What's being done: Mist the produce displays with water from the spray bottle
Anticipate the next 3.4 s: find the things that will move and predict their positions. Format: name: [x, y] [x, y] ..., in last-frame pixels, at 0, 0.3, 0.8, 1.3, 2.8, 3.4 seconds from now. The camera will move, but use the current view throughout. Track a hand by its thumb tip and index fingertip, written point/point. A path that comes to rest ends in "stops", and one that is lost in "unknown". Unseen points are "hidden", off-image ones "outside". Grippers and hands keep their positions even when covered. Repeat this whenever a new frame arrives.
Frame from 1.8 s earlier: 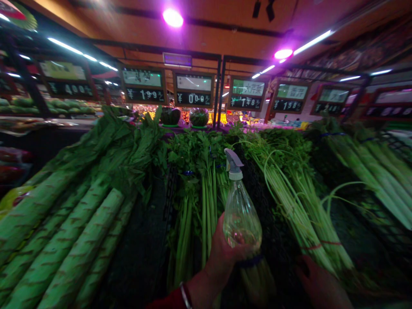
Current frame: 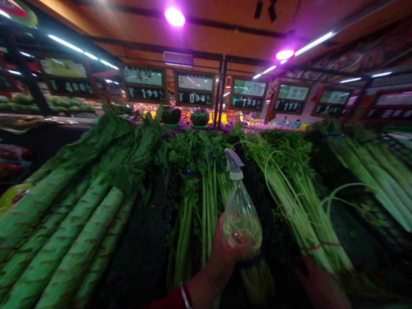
clear plastic spray bottle: [241, 213] [242, 214] [240, 208] [248, 216] outside outside
left hand: [256, 247]/[236, 217] [260, 250]/[238, 217] [257, 250]/[236, 216] [266, 258]/[242, 222] outside/[351, 289] outside/[374, 307]
right hand: [299, 265]/[293, 268] [298, 265]/[293, 267] [297, 263]/[291, 264] [297, 265]/[290, 263] outside/[348, 231] [385, 244]/[354, 220]

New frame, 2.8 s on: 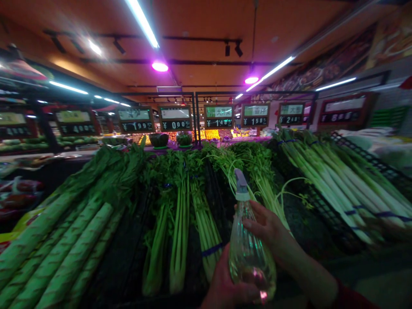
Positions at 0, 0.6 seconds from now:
clear plastic spray bottle: [249, 245] [263, 247]
left hand: [260, 299]/[249, 245] [280, 301]/[261, 253]
right hand: [241, 220]/[236, 204] [246, 207]/[248, 199]

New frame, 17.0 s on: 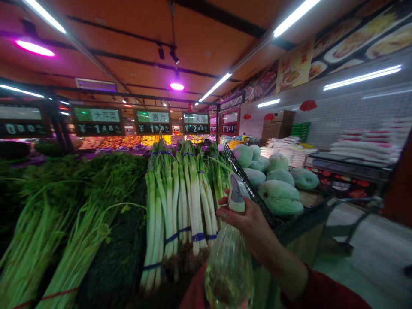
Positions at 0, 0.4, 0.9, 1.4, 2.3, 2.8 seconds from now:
clear plastic spray bottle: [231, 252] [243, 242] [238, 235] [213, 233] [187, 244] [219, 239]
right hand: [217, 209]/[223, 194] [231, 195]/[233, 184] [226, 190]/[228, 184] [194, 191]/[200, 185] [159, 213]/[167, 203] [202, 201]/[207, 194]

